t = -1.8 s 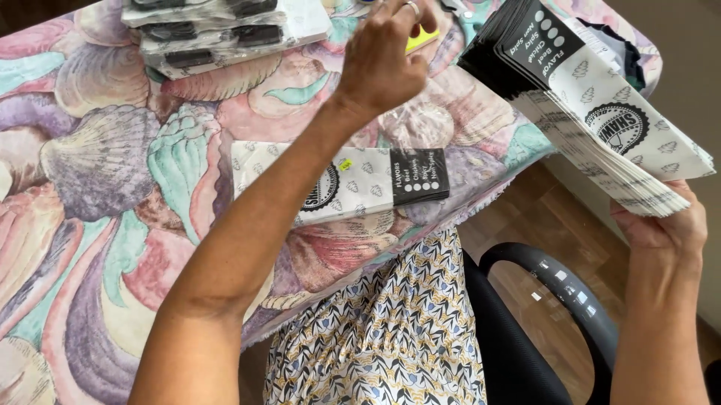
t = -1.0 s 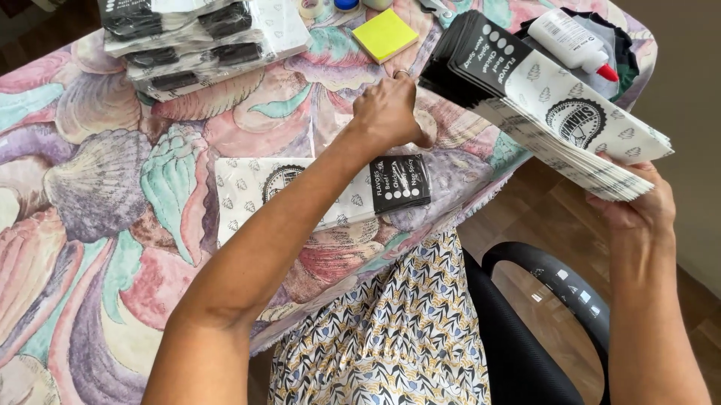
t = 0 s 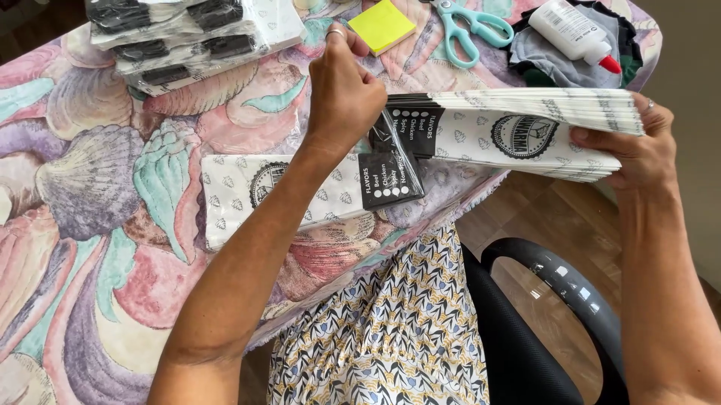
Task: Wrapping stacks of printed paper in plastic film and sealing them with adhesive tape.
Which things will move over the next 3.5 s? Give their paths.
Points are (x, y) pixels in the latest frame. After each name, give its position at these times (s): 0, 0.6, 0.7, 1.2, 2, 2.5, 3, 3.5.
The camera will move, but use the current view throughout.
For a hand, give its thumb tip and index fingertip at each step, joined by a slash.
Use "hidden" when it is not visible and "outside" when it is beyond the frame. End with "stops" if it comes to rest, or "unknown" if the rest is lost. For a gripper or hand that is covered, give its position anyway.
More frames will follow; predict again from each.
stack of printed shawarma wrappers: (501, 133) (488, 120) (479, 121) (436, 120) (347, 105) (342, 112) (348, 119) (347, 118)
clear plastic bag: (355, 158) (360, 162) (358, 162) (323, 153) (324, 139) (332, 143) (336, 151) (334, 150)
left hand: (360, 80)/(363, 56) (389, 73)/(416, 53) (394, 70)/(414, 55) (427, 60)/(438, 28) (476, 46)/(474, 20) (292, 64)/(309, 38) (237, 100)/(240, 94) (261, 92)/(260, 91)
right hand: (576, 138)/(592, 109) (553, 120)/(567, 95) (545, 121)/(558, 99) (485, 119)/(491, 104) (413, 124)/(424, 88) (418, 120)/(413, 91) (439, 121)/(436, 110) (419, 131)/(416, 95)

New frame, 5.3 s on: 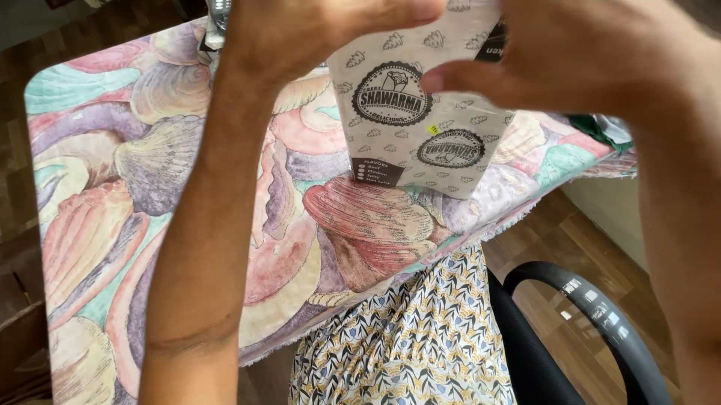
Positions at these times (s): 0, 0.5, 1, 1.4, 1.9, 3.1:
stack of printed shawarma wrappers: hidden hidden (459, 56) (415, 84) (421, 91) (404, 128)
stack of printed shawarma wrappers: hidden hidden (368, 119) (392, 160) (404, 166) (397, 186)
clear plastic bag: hidden hidden (413, 85) (405, 119) (417, 128) (405, 154)

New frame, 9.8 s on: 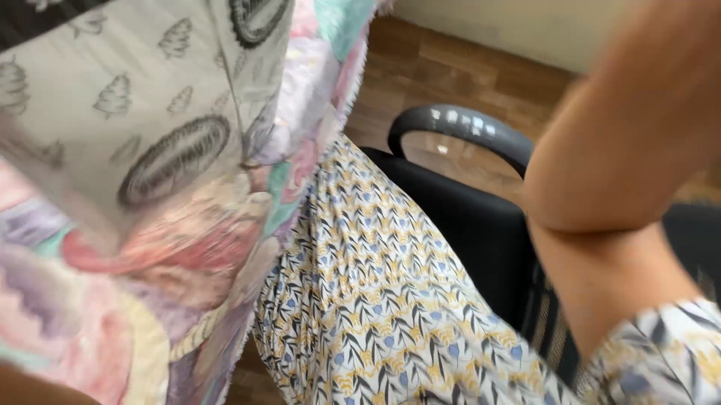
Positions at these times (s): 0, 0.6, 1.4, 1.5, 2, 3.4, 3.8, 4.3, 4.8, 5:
stack of printed shawarma wrappers: (257, 45) (524, 185) (468, 177) (470, 175) (466, 176) (458, 168) (452, 164) (453, 163) (399, 171) (376, 183)
stack of printed shawarma wrappers: (135, 113) (435, 217) (389, 218) (389, 218) (385, 217) (377, 211) (372, 207) (376, 210) (343, 213) (335, 224)
clear plastic bag: (191, 96) (488, 198) (436, 194) (437, 192) (433, 193) (426, 185) (420, 182) (423, 180) (375, 188) (356, 200)
piece of clear tape: hidden hidden hidden hidden hidden hidden hidden (511, 158) (455, 225) (412, 275)
left hand: (312, 72)/(265, 77) (417, 245)/(413, 237) (377, 247)/(369, 238) (374, 247)/(369, 238) (371, 248)/(364, 239) (365, 244)/(357, 233) (361, 240)/(352, 228) (365, 245)/(353, 227) (324, 244)/(336, 220) (309, 251)/(336, 220)
right hand: (689, 85)/(702, 87) (466, 188)/(469, 183) (473, 178)/(487, 167) (474, 173)/(489, 163) (470, 171)/(483, 163) (472, 162)/(486, 159) (478, 165)/(484, 159) (512, 160)/(511, 163) (441, 230)/(442, 236) (418, 256)/(402, 259)

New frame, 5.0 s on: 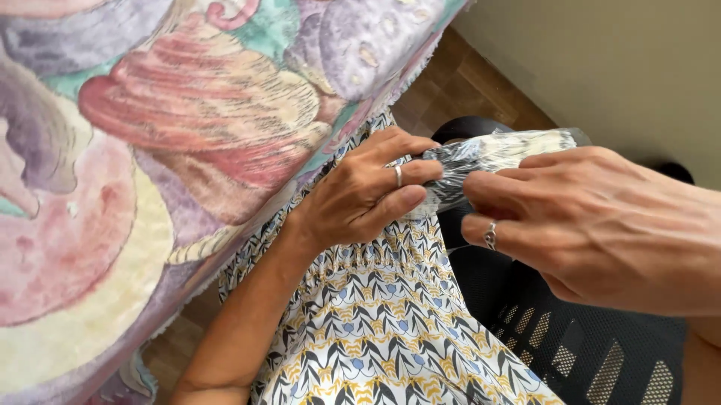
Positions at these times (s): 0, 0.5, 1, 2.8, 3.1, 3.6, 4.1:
stack of printed shawarma wrappers: (518, 146) (471, 188) (494, 214) (542, 142) (540, 132) (545, 138) (530, 143)
stack of printed shawarma wrappers: (448, 174) (423, 198) (447, 213) (463, 160) (462, 153) (466, 157) (448, 168)
clear plastic bag: (484, 158) (445, 195) (472, 212) (507, 152) (503, 144) (509, 148) (492, 154)
piece of clear tape: (496, 250) (477, 221) (458, 190) (475, 179) (480, 171) (484, 174) hidden
piece of clear tape: hidden hidden hidden hidden hidden (553, 162) (487, 229)
left hand: (419, 189)/(441, 172) (442, 217)/(442, 185) (439, 229)/(442, 217) (443, 162)/(448, 146) (443, 151)/(448, 137) (457, 170)/(459, 141) (423, 167)/(462, 143)
right hand: (509, 234)/(491, 231) (514, 176)/(494, 178) (473, 174)/(482, 181) unknown

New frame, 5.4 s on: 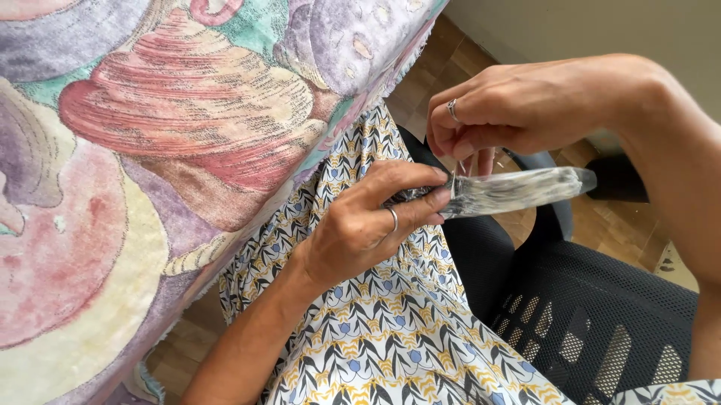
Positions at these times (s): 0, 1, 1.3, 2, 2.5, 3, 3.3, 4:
stack of printed shawarma wrappers: (524, 189) (502, 166) (537, 162) (518, 141) (505, 133) (498, 150) (515, 169) (491, 164)
stack of printed shawarma wrappers: (439, 197) (435, 165) (462, 166) (442, 150) (434, 145) (443, 163) (452, 185) (430, 170)
clear plastic bag: (490, 194) (476, 169) (503, 166) (491, 144) (480, 141) (482, 155) (491, 176) (469, 168)
piece of clear tape: hidden hidden hidden (531, 154) (495, 224) (501, 168) (505, 128) hidden
left hand: (440, 216)/(449, 197) (467, 155)/(461, 140) (467, 166)/(479, 141) (457, 136)/(466, 121) (440, 157)/(466, 111) (484, 172)/(472, 128) (481, 171)/(474, 170) (438, 155)/(463, 114)
right hand: (464, 148)/(464, 161) (532, 164)/(542, 149) (598, 177)/(594, 145) (531, 162)/(531, 162) (582, 188)/(569, 207) (562, 134)/(540, 139) (530, 132)/(525, 142) (527, 189)/(516, 133)

